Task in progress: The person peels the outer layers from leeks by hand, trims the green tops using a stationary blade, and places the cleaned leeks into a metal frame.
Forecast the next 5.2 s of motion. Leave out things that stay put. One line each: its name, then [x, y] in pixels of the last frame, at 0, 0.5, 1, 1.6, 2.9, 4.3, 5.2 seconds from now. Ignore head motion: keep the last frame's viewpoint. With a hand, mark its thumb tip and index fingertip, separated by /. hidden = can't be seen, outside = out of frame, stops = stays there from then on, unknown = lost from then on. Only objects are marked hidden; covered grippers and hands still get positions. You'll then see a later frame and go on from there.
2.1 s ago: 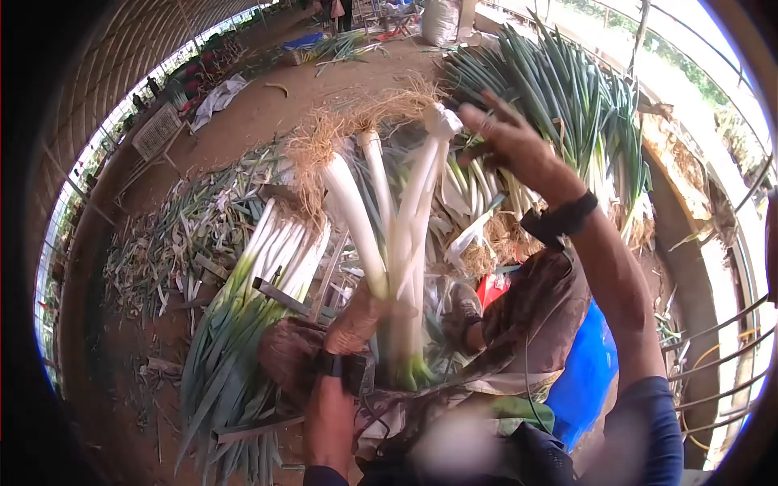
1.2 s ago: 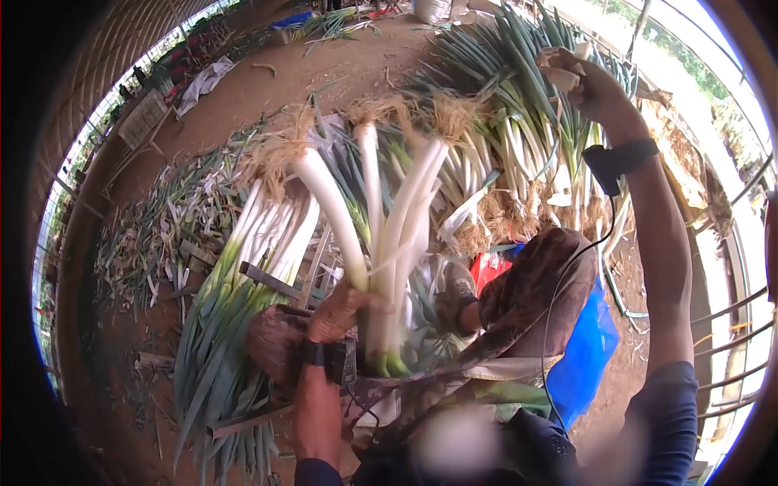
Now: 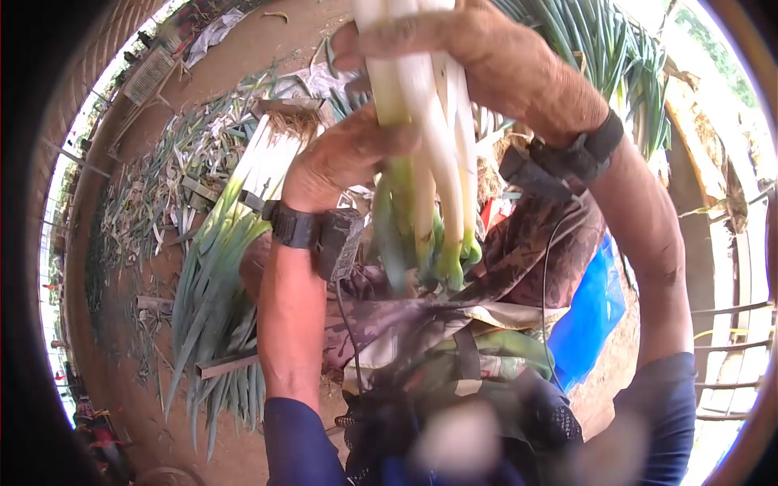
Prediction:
bunch of leeks: [425, 134] [422, 68] [142, 166] [217, 225] [238, 185] stops
bunch of leeks: hidden hidden hidden [412, 106] [412, 106] [411, 112] [398, 117]
left hand: [416, 140]/[443, 101] [445, 104]/[381, 33] unknown
right hand: [374, 26]/[345, 20] outside unknown

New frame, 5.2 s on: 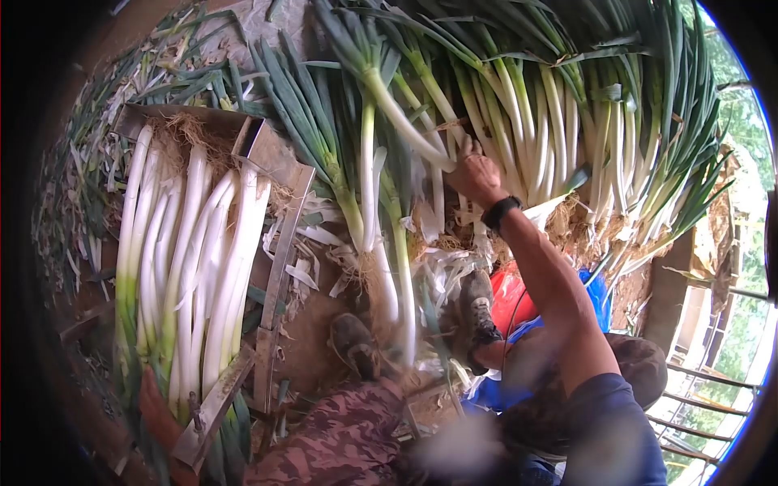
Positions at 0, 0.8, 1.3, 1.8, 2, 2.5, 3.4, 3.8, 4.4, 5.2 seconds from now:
bunch of leeks: [404, 119] [418, 132] [444, 147] [660, 354] [660, 479] outside hidden hidden outside outside
single curved leek: [368, 164] [382, 179] stops
right hand: [453, 172]/[463, 147] [457, 186]/[463, 182] [514, 192]/[509, 183] [717, 329]/[716, 326] unknown

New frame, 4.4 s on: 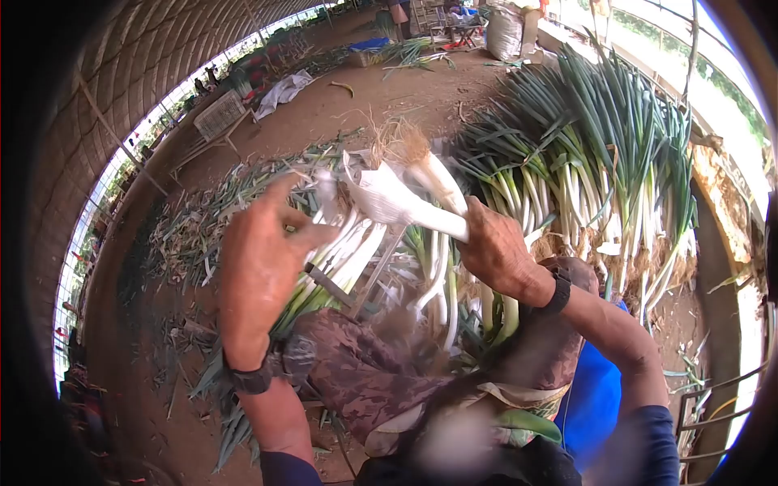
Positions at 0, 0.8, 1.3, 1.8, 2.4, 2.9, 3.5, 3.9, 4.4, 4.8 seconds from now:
bunch of leeks: [477, 243] [460, 251] [506, 226] [424, 206] [302, 219] [89, 255] [291, 262] [291, 267] [307, 249] [307, 249]
left hand: [308, 198]/[282, 174] [285, 144]/[288, 135] [394, 322]/[396, 290] [458, 202]/[439, 174] [305, 202]/[277, 172] [88, 219]/[82, 204] [284, 273]/[274, 251] [285, 279]/[277, 264] [282, 298]/[272, 279] [273, 303]/[269, 281]
right hand: [464, 235]/[468, 212] [433, 239]/[435, 222] [488, 153]/[482, 144] [332, 98]/[328, 95] [428, 249]/[430, 243] [468, 235]/[467, 228] [366, 245]/[357, 237] [324, 236]/[321, 221] [336, 236]/[334, 223] [472, 224]/[472, 220]

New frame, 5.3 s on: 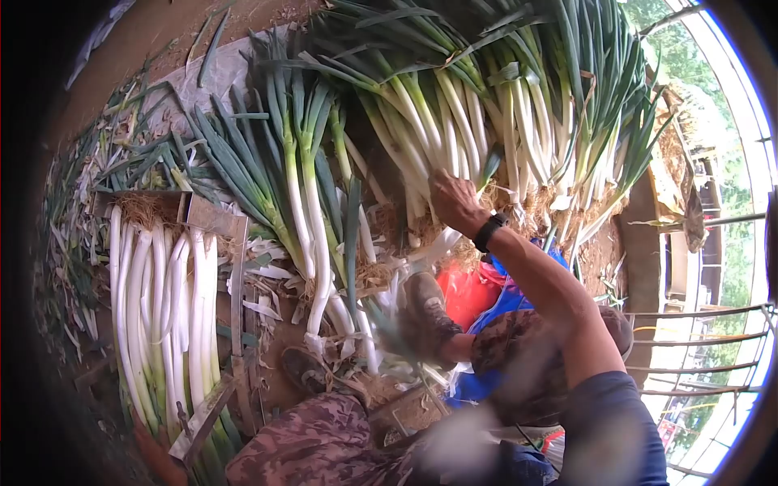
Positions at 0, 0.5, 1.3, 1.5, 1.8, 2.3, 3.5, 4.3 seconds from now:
bunch of leeks: [455, 131] [455, 131] [442, 122] [447, 114] [423, 275] [335, 355] [373, 308] [390, 370]
single slender leek: hidden hidden hidden hidden [562, 242] [396, 169] stops
left hand: [157, 434]/[133, 411] [146, 433]/[128, 410] [423, 439]/[411, 415] [453, 401]/[432, 369] [466, 379]/[469, 355] outside/[429, 481] [426, 398]/[417, 390] [442, 480]/[444, 462]
right hand: [435, 193]/[436, 188] [493, 171]/[494, 171] [466, 163]/[480, 162] [482, 168]/[477, 172] [464, 416]/[454, 409] [460, 268]/[458, 268] [459, 220]/[462, 216] [470, 422]/[445, 415]

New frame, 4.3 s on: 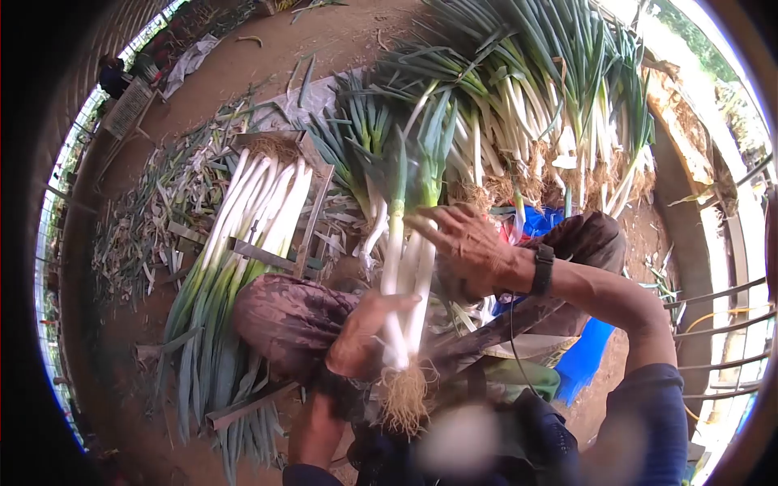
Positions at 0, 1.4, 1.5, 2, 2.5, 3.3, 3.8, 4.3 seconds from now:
bunch of leeks: [407, 249] [462, 137] [458, 146] [441, 209] [245, 242] [183, 271] [141, 311] hidden
left hand: [413, 295]/[424, 296] [498, 215]/[484, 191] [502, 236]/[493, 204] [516, 265]/[503, 217] [259, 297]/[240, 208] [132, 361]/[97, 264] unknown
right hand: [446, 249]/[418, 218] [514, 42]/[463, 62] [503, 62]/[451, 71] [426, 129]/[391, 99] [400, 285]/[411, 261] [456, 183]/[457, 190] [263, 252]/[242, 234] [418, 134]/[421, 133]

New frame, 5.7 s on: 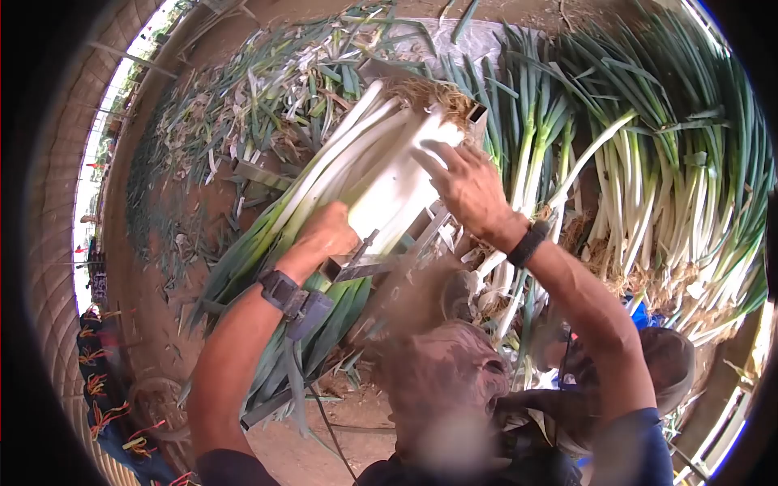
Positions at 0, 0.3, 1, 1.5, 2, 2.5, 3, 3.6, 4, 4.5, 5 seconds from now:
bunch of leeks: [371, 213] [368, 212] [361, 229] [364, 221] stops
single slender leek: [592, 148] [592, 148] [592, 148] [592, 148] [592, 148] [592, 148] [594, 148] [554, 255] [547, 259] [551, 255] [551, 253]
left hand: [354, 234]/[349, 231] [363, 250]/[358, 237] [334, 321]/[305, 264] [220, 416]/[212, 400] [285, 312]/[269, 275] [402, 354]/[385, 323] [559, 314]/[560, 295] [556, 314]/[550, 311] [556, 311]/[551, 302] stops
right hand: [439, 175]/[416, 152] [426, 157]/[414, 155] [440, 168]/[427, 160] [447, 162]/[433, 150] [424, 175]/[421, 171] [513, 181]/[521, 148] [575, 184]/[574, 169] [523, 354]/[515, 347] [591, 259]/[594, 251] [644, 263]/[648, 260] [636, 208]/[644, 190]

